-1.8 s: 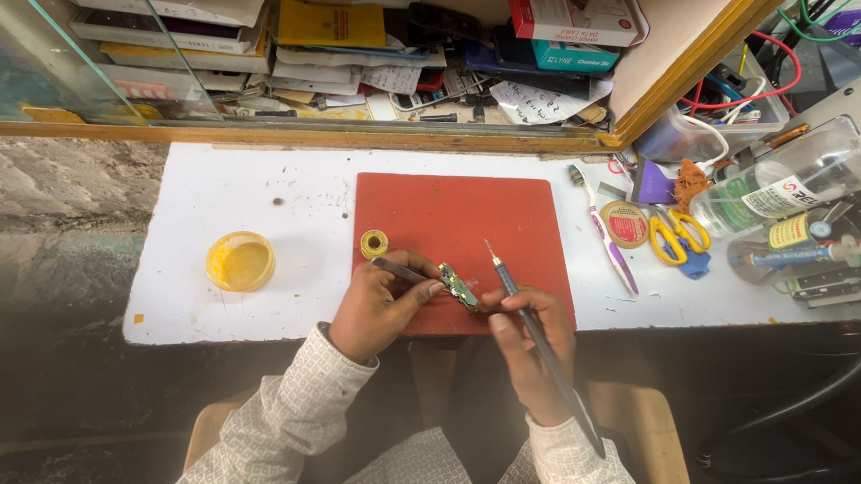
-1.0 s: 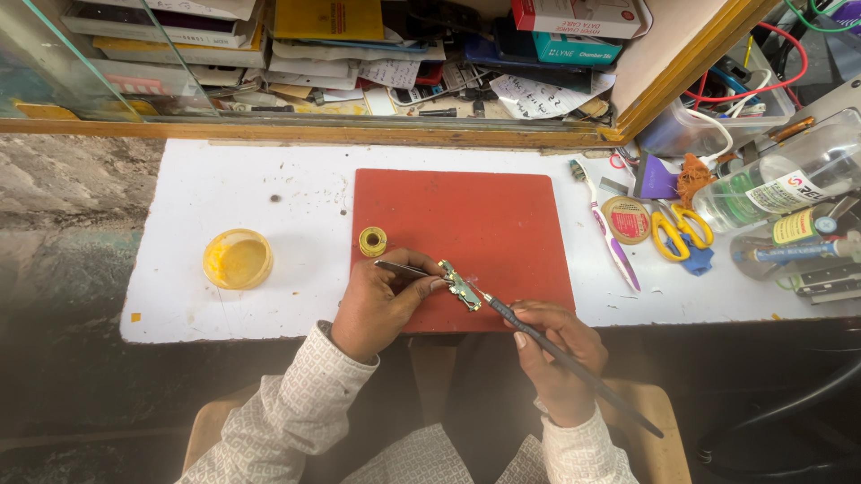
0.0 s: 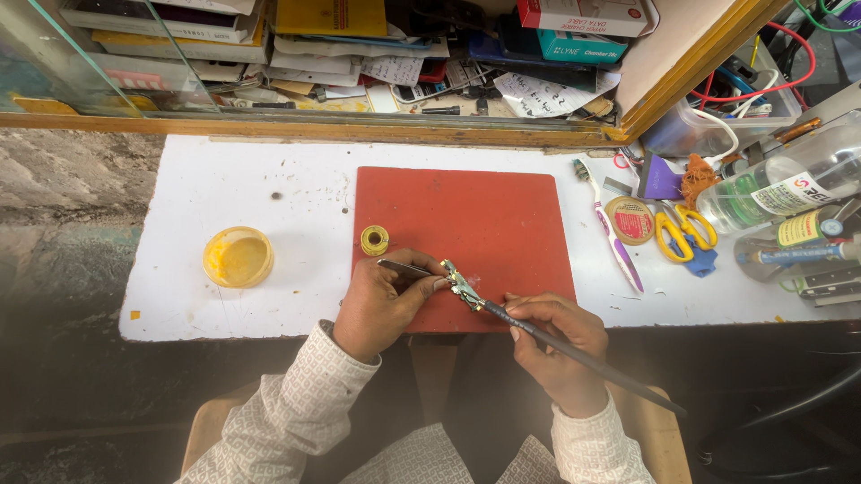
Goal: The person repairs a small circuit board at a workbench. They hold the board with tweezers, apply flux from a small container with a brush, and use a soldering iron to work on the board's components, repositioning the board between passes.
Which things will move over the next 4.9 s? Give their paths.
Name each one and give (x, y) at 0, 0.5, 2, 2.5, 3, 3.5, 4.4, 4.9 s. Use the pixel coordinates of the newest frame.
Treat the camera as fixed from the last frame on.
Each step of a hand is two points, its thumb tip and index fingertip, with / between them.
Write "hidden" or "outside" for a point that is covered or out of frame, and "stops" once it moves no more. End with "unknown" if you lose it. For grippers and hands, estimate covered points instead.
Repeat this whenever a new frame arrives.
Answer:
black soldering iron: (552, 342) (552, 340) (550, 343) (550, 342) (578, 322) (609, 291) (614, 262) (609, 262)
left hand: (440, 281)/(442, 274) (438, 280)/(441, 274) (439, 281)/(441, 273) (439, 280)/(442, 272) (440, 280)/(443, 274) (434, 275)/(435, 268) (427, 267)/(428, 263) (429, 267)/(430, 263)
right hand: (515, 329)/(512, 312) (517, 326)/(514, 311) (513, 329)/(511, 313) (513, 329)/(511, 313) (557, 313)/(558, 299) (594, 278)/(594, 268) (583, 242)/(584, 234) (577, 243)/(579, 233)

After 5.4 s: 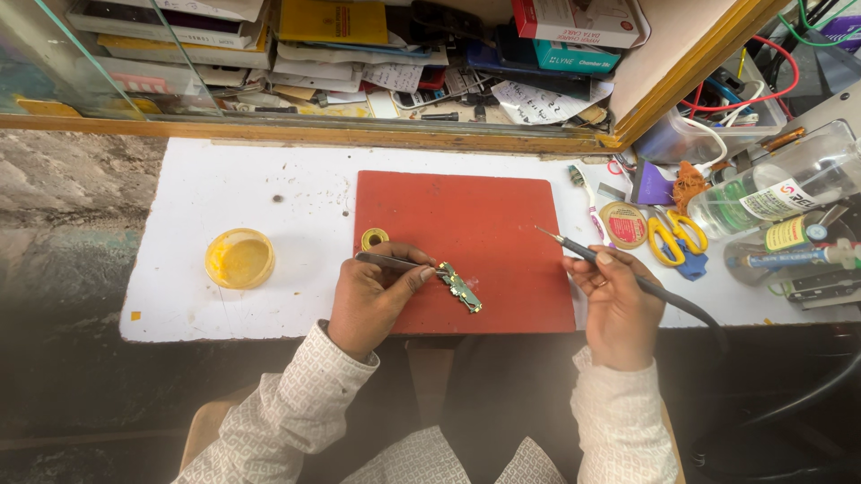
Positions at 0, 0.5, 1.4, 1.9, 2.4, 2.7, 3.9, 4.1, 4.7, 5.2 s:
black soldering iron: (616, 269) (563, 339) (551, 342) (551, 342) (551, 343) (551, 341) (546, 343) (546, 342) stops
right hand: (608, 259)/(600, 251) (530, 328)/(533, 318) (515, 327)/(515, 319) (514, 328)/(513, 319) (513, 328)/(513, 318) (514, 326)/(514, 318) (510, 329)/(510, 319) (510, 328)/(511, 318) (509, 322)/(508, 312) (505, 321)/(504, 310)

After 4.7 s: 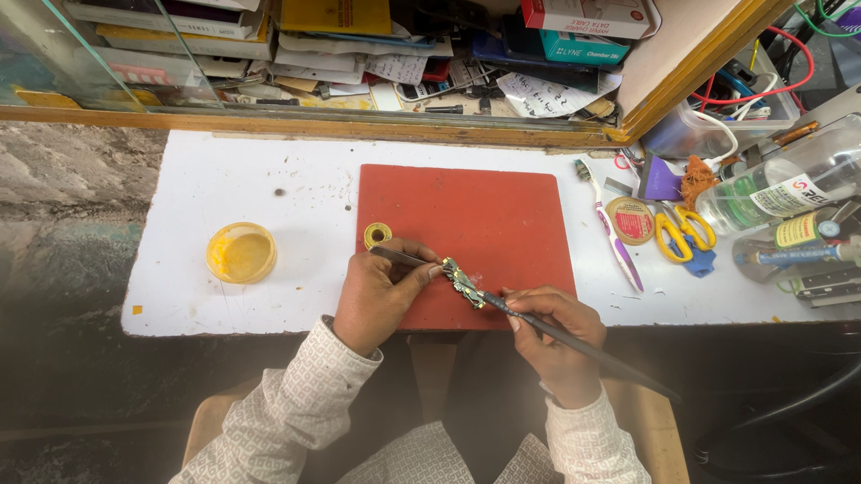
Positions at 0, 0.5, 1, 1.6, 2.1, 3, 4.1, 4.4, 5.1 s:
black soldering iron: (554, 333) (552, 331) (552, 330) (554, 328) (554, 328) (554, 327) (555, 328) (569, 307) (577, 298)
right hand: (514, 317)/(513, 307) (510, 316)/(509, 305) (511, 316)/(509, 306) (515, 315)/(513, 304) (515, 313)/(513, 302) (515, 314)/(513, 302) (516, 315)/(515, 304) (559, 298)/(553, 289) (589, 290)/(571, 291)

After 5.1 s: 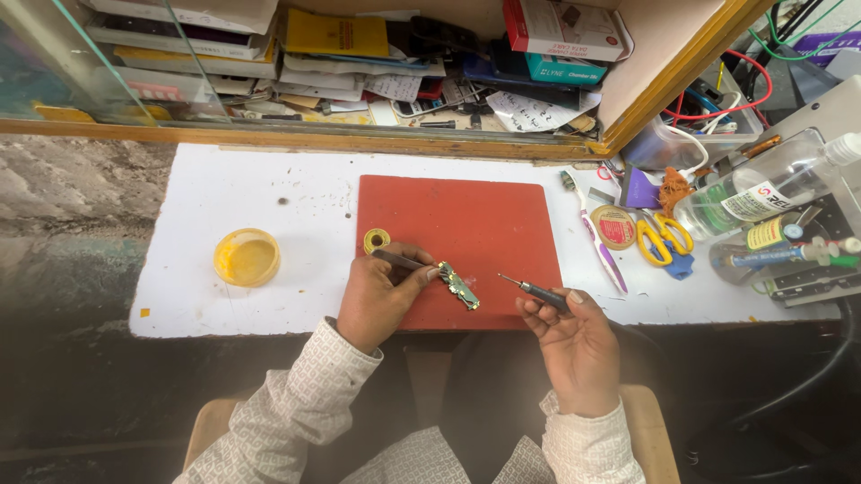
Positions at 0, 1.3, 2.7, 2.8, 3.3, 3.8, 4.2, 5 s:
black soldering iron: (565, 305) (492, 247) (484, 248) (484, 247) (484, 247) (491, 246) (504, 241) (555, 284)
metal tweezers: (408, 262) (382, 236) (380, 238) (380, 238) (380, 238) (382, 237) (380, 236) (360, 237)
left hand: (433, 271)/(432, 267) (389, 244)/(384, 239) (387, 245)/(382, 240) (387, 245)/(382, 240) (387, 245)/(382, 240) (389, 245)/(384, 240) (389, 245)/(384, 240) (371, 228)/(373, 227)
right hand: (577, 297)/(560, 299) (469, 240)/(463, 239) (462, 241)/(456, 239) (461, 241)/(456, 239) (462, 240)/(455, 240) (472, 240)/(464, 239) (502, 228)/(487, 233) (560, 277)/(544, 277)

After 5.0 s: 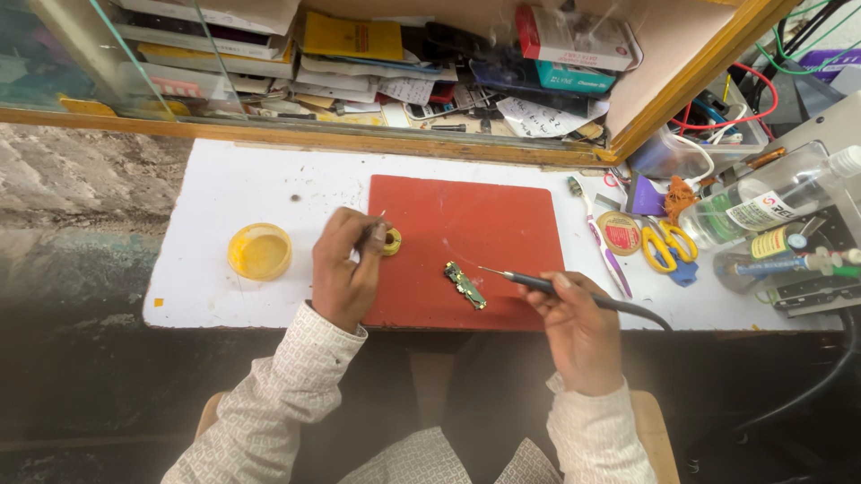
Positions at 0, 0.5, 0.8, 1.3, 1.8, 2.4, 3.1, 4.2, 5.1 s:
black soldering iron: (560, 289) (568, 312) (567, 323) (558, 326) (552, 339) (551, 339) (541, 344) stops
metal tweezers: (370, 235) (407, 276) (401, 309) (408, 322) (407, 313) (412, 307) (426, 305) stops
left hand: (381, 227)/(383, 226) (424, 275)/(431, 262) (415, 311)/(416, 295) (418, 326)/(417, 311) (417, 316)/(417, 305) stops
right hand: (566, 282)/(550, 281) (577, 310)/(565, 302) (571, 317)/(561, 307) (560, 322)/(553, 311) (535, 331)/(532, 320) (529, 333)/(530, 317) (511, 337)/(511, 323) stops

